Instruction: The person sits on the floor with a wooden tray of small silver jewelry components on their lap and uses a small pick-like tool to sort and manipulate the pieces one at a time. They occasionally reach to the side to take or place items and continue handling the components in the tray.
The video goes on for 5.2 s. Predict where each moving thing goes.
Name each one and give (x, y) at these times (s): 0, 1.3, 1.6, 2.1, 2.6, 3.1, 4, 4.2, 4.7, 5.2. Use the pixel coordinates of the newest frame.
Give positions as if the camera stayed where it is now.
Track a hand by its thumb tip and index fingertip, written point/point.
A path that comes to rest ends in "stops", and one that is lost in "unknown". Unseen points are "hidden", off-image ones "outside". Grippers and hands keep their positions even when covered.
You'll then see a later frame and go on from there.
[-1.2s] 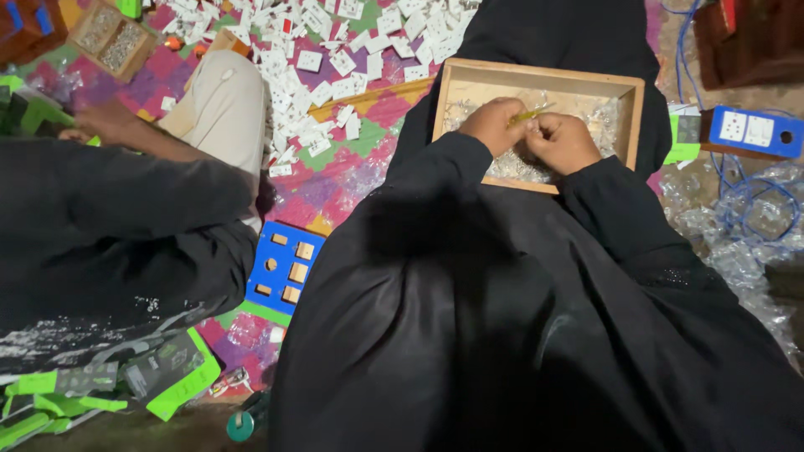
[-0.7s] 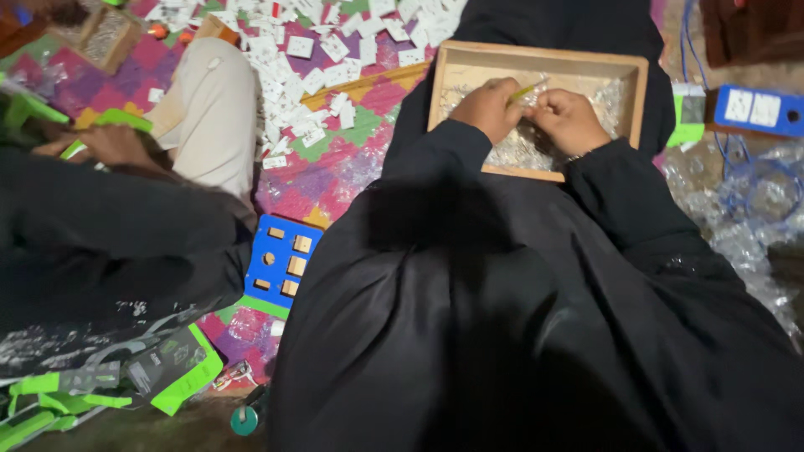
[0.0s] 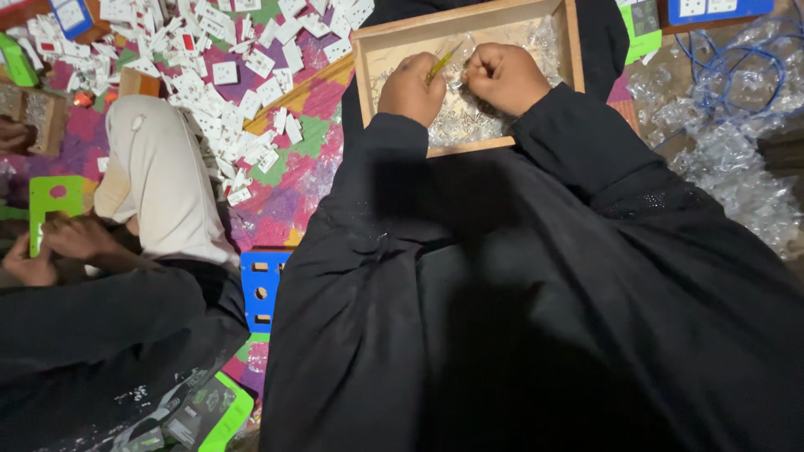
yellow pick tool: (440, 65) (301, 70) (444, 70) (429, 68) (418, 60) (439, 76) (441, 66) (459, 67) (457, 68) hidden
small clear plastic packet: hidden hidden hidden (449, 73) (452, 75) (452, 79) (462, 63) (471, 59) (465, 64) (455, 73)
left hand: (440, 76)/(434, 67) (304, 74)/(298, 71) (421, 76)/(429, 72) (444, 75)/(439, 72) (437, 74)/(437, 72) (451, 87)/(448, 85) (448, 73)/(444, 61) (451, 79)/(452, 69) (449, 78)/(451, 69) (448, 73)/(447, 67)
right hand: (470, 78)/(474, 80) (484, 55)/(487, 33) (496, 37)/(504, 17) (461, 77)/(461, 68) (463, 72)/(464, 76) (461, 78)/(465, 80) (474, 54)/(475, 59) (481, 41)/(476, 45) (473, 47)/(469, 52) (462, 63)/(458, 58)

